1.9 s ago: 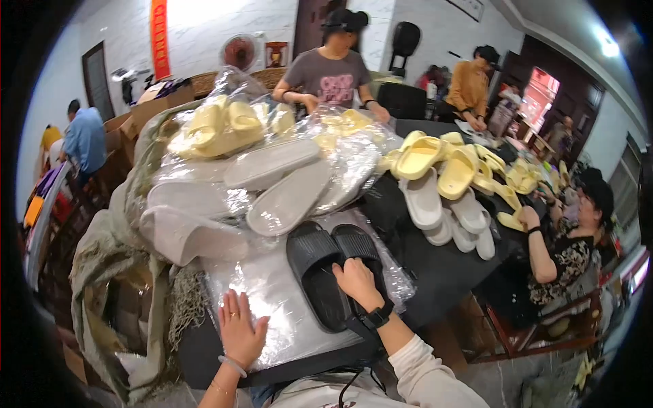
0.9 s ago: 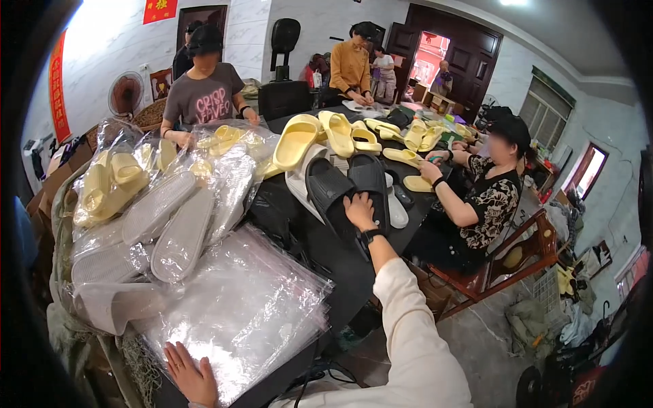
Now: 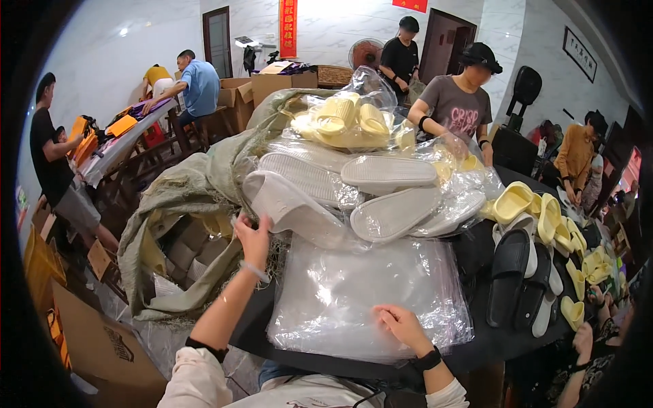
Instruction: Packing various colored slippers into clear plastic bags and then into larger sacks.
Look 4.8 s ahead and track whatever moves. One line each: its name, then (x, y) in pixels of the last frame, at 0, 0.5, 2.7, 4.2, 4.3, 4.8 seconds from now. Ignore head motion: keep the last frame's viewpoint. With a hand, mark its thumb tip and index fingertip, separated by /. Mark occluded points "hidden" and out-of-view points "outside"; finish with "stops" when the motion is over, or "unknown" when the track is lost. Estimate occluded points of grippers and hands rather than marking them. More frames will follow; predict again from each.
pair of white slippers: (294, 209) (297, 203) (376, 274) (358, 287) (354, 288) (475, 279)
clear plastic bag: (296, 207) (300, 201) (378, 274) (361, 283) (355, 284) (366, 287)
left hand: (268, 220)/(251, 215) (277, 211)/(278, 213) (302, 255)/(295, 255) (329, 309)/(309, 274) (328, 309)/(305, 275) (341, 320)/(322, 281)
right hand: (384, 313)/(377, 309) (383, 311)/(376, 307) (449, 295)/(423, 285) (366, 304)/(366, 283) (363, 294)/(365, 282) (479, 284)/(483, 271)

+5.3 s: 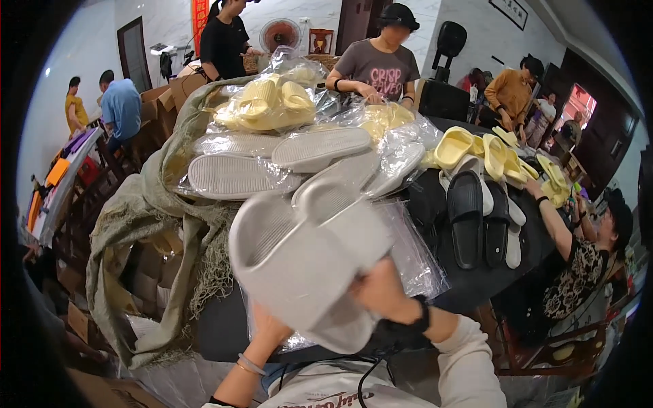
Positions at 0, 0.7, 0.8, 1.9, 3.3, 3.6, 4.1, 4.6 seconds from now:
pair of black slippers: (477, 219) (477, 219) (477, 219) (477, 219) (477, 219) (477, 219) (477, 219) (514, 201)
pair of white slippers: (311, 260) (365, 271) (365, 271) (316, 285) (454, 193) (455, 193) (455, 198) (455, 198)
left hand: (307, 309)/(292, 282) (297, 254)/(281, 245) (295, 244)/(280, 236) (286, 287)/(276, 259) (293, 292)/(272, 265) (298, 291)/(277, 263) (289, 290)/(268, 264) (289, 292)/(269, 264)
right hand: (347, 276)/(353, 264) (366, 271)/(381, 276) (366, 271)/(381, 276) (327, 287)/(336, 284) (451, 190)/(459, 194) (457, 193)/(461, 197) (479, 244)/(500, 228) (489, 213)/(493, 203)

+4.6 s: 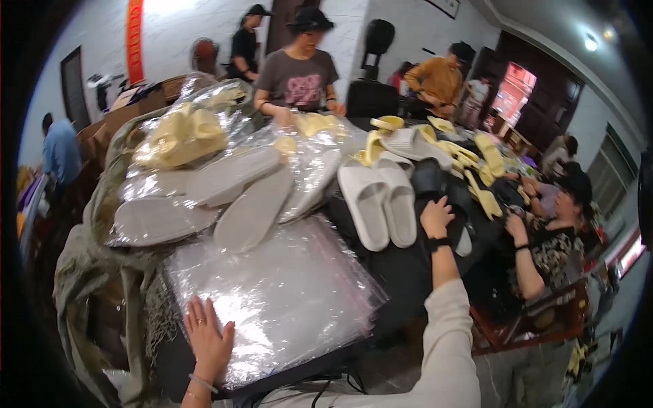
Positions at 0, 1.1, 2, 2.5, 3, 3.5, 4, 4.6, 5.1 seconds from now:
pair of black slippers: (441, 202) (433, 224) stops
pair of white slippers: (244, 192) (238, 196) (270, 291) (270, 291) (270, 291) (257, 293) (317, 281) (462, 244) (282, 293)
clear plastic bag: (246, 192) (242, 195) (276, 289) (281, 293) (279, 291) (272, 290) (286, 291) (272, 293) (249, 305)
left hand: (230, 326)/(206, 302) (234, 324)/(208, 302) (228, 331)/(210, 301) (200, 315)/(206, 313) (218, 317)/(213, 319) (221, 317)/(215, 318) (213, 318)/(211, 318) (188, 328)/(186, 334) (222, 337)/(196, 315)
right hand: (425, 209)/(428, 198) (263, 191)/(262, 194) (320, 198)/(311, 197) (354, 259)/(358, 276) (344, 276)/(334, 276) (278, 294)/(271, 284) (334, 281)/(327, 274) (470, 251)/(473, 231) (323, 327)/(325, 305)

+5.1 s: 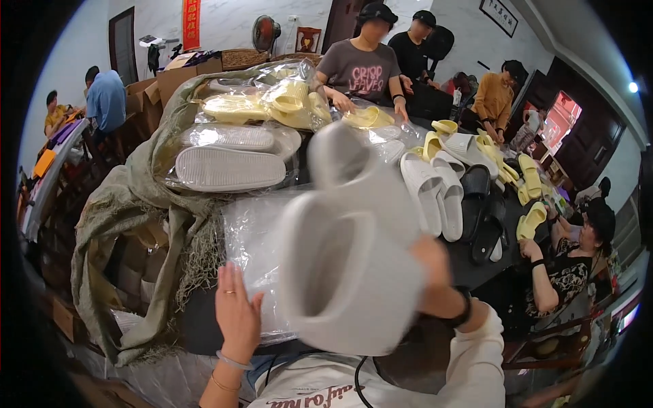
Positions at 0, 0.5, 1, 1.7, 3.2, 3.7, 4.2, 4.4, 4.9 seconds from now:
pair of white slippers: (352, 245) (346, 257) (332, 261) (339, 261) (439, 166) stops
pair of white slippers: (386, 146) (386, 146) (386, 146) (386, 146) (350, 143) (328, 156) (324, 304) (315, 298) (336, 293)
clear plastic bag: (260, 255) (260, 255) (260, 255) (306, 262) (314, 266) (314, 266) hidden hidden hidden
clear plastic bag: (388, 146) (388, 146) (388, 146) (388, 146) (351, 142) (327, 146) (300, 312) (289, 306) (309, 300)
left hand: (260, 294)/(239, 269) (285, 308)/(266, 285) (283, 308)/(263, 284) (234, 218)/(227, 210) (266, 257)/(255, 238) (266, 255)/(253, 235) (277, 250)/(264, 231) (270, 253)/(257, 234) (271, 252)/(258, 233)
right hand: (380, 284)/(385, 263) (355, 253)/(352, 242) (341, 259)/(343, 247) (342, 259)/(343, 245) (364, 159)/(362, 146) (409, 123)/(395, 88) (357, 287)/(315, 252) (356, 295)/(315, 256) (353, 247)/(332, 237)

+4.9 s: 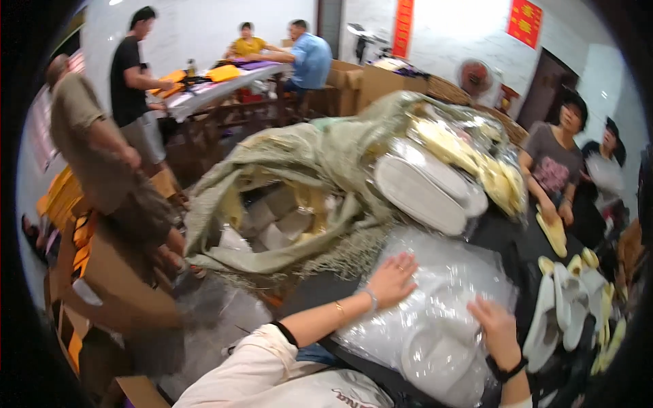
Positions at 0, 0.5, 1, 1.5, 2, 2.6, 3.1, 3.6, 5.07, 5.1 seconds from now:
pair of white slippers: (444, 352) (445, 322) (442, 322) (438, 307) (439, 305) (430, 304) (453, 309) (554, 333) (496, 333) (498, 333)
clear plastic bag: (444, 347) (442, 319) (438, 315) (433, 306) (433, 305) (431, 307) (441, 310) (445, 307) (426, 302) (426, 302)
left hand: (414, 285)/(414, 262) (399, 293)/(411, 267) (396, 264)/(389, 262) (380, 264)/(378, 257) (375, 298)/(380, 282) (386, 311)/(385, 285) (387, 314)/(384, 287) (394, 320)/(390, 288) unknown
right hand: (480, 326)/(473, 307) (500, 318)/(502, 311) (488, 330)/(482, 335) (517, 321)/(506, 308) (488, 336)/(469, 336) (446, 320)/(446, 302) (461, 316)/(458, 307) (552, 353)/(556, 348) (487, 329)/(493, 320) (490, 330)/(496, 320)

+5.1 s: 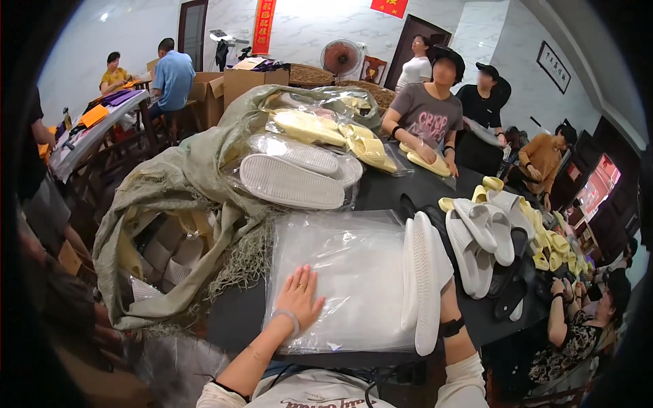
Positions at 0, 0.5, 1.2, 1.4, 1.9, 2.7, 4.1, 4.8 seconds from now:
pair of white slippers: (425, 280) (363, 292) (359, 282) (356, 283) (358, 285) (340, 283) (505, 222) (505, 222)
right hand: (416, 281)/(418, 270) (367, 290)/(377, 267) (355, 281)/(373, 263) (353, 279)/(370, 263) (354, 280)/(368, 265) (352, 276)/(347, 269) (416, 289)/(433, 275) (418, 263)/(422, 247)

